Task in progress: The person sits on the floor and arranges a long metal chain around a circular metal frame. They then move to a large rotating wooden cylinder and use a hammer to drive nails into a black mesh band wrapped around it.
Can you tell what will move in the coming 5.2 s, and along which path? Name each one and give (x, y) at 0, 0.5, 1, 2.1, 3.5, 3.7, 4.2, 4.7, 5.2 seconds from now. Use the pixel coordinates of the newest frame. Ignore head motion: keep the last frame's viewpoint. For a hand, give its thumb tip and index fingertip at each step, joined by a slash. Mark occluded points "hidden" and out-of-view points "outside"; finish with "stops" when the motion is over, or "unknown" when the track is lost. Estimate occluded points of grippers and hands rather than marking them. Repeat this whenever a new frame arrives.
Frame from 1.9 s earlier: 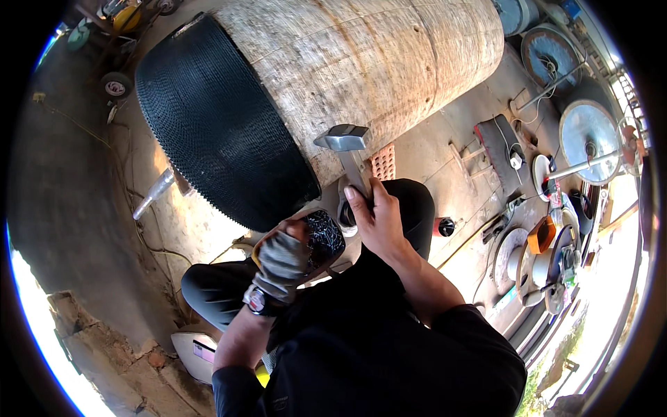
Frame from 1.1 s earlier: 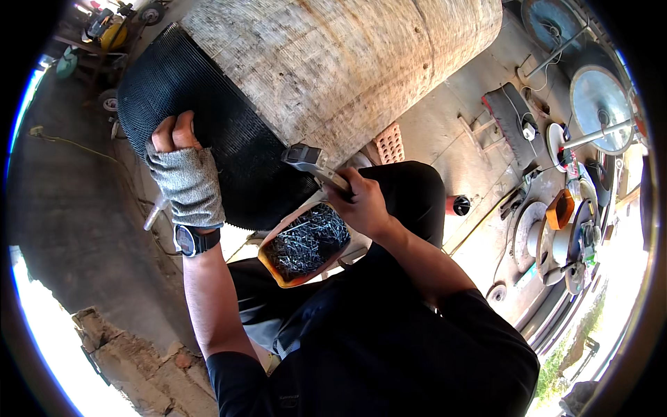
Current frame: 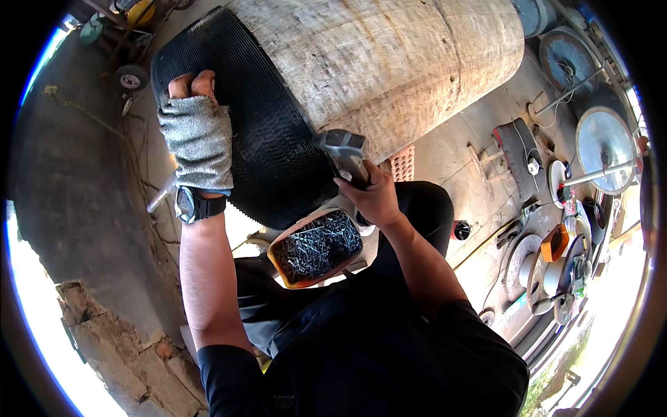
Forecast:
steel-headed hammer: (348, 157) (361, 141) (351, 141) (384, 150) (431, 155) (368, 145) (429, 155) (358, 126) (357, 140)
large wooden cylinder with black mesh band: (339, 83) (346, 69) (346, 69) (346, 69) (346, 69) (337, 57) (338, 56) (343, 61) (344, 63)
left hand: (215, 73)/(213, 71) (258, 129)/(269, 98) (299, 136)/(291, 96) (337, 187)/(322, 153) (296, 179)/(292, 167) (257, 137)/(252, 122) (253, 127)/(246, 105) (238, 116)/(235, 98) (285, 140)/(290, 107)
right hand: (341, 182)/(351, 169) (362, 178)/(369, 171) (365, 180)/(369, 168) (372, 177)/(382, 166) (389, 170)/(391, 169) (379, 182)/(386, 172) (378, 170)/(390, 166) (368, 168)/(376, 157) (369, 176)/(380, 178)

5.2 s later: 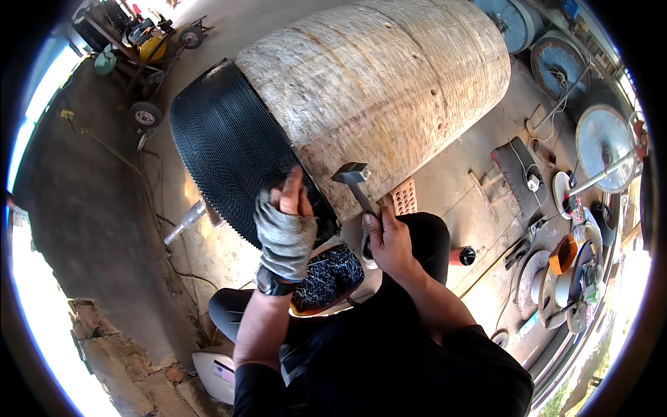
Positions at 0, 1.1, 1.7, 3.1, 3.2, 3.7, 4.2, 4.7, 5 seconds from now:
steel-headed hammer: (356, 187) (344, 190) (379, 198) (390, 208) (361, 198) (369, 202) (386, 203) (392, 187) (377, 181)
left hand: (294, 192)/(295, 167) (323, 190)/(303, 157) (333, 221)/(312, 187) (349, 274)/(341, 266) (337, 259)/(334, 254) (272, 190)/(276, 171) (274, 175)/(271, 161) (267, 178)/(271, 155) (263, 175)/(262, 153)

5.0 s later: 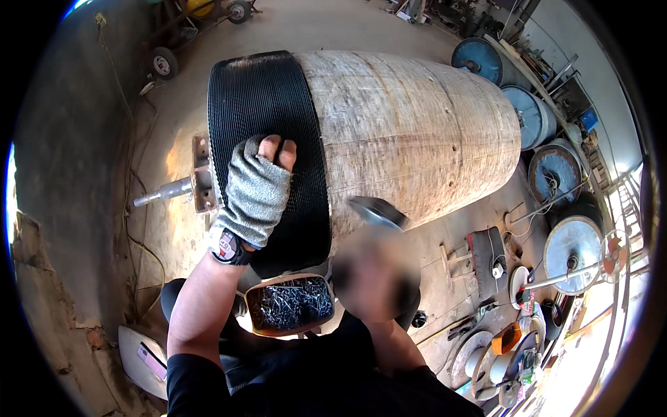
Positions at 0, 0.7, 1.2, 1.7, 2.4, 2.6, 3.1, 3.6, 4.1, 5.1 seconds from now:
steel-headed hammer: (377, 216) (385, 213) (347, 227) (348, 219) (374, 241) (366, 225) (352, 228) (366, 224) (358, 212) (394, 241)
left hand: (274, 163)/(287, 140) (274, 152)/(289, 129) (305, 208)/(322, 182) (321, 206)/(325, 172) (323, 264)/(322, 230) (315, 306)/(312, 292) (312, 304)/(306, 303) (319, 307)/(313, 301) (311, 272)/(312, 269) (281, 185)/(294, 161)
right hand: (356, 259)/(365, 248) (366, 256)/(369, 240) (349, 261)/(361, 256) (350, 257)/(361, 250) (361, 259)/(373, 252) (364, 258)/(374, 253) (364, 253)/(373, 248) (363, 256)/(371, 252) (361, 247)/(369, 244) (373, 266)/(375, 258)

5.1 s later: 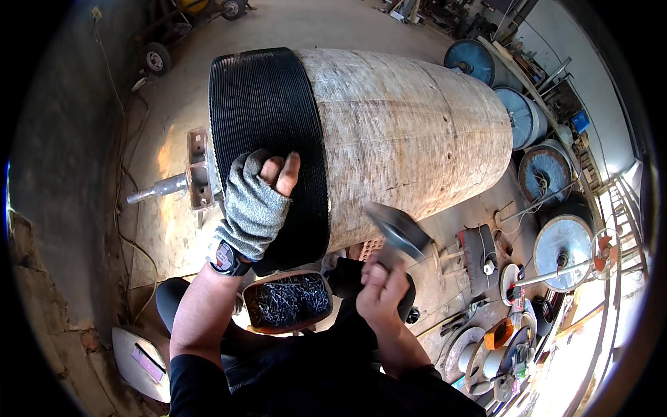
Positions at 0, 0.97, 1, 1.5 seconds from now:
steel-headed hammer: (395, 237) (381, 208) (392, 223) (345, 220)
large wooden cylinder with black mesh band: (360, 146) (364, 143) (361, 149) (377, 150)
left hand: (282, 180)/(297, 155) (275, 158)/(284, 141) (269, 156)/(282, 138) (311, 208)/(321, 188)
right hand: (375, 261)/(376, 253) (370, 245)/(373, 240) (376, 252)/(376, 243) (346, 255)/(357, 255)

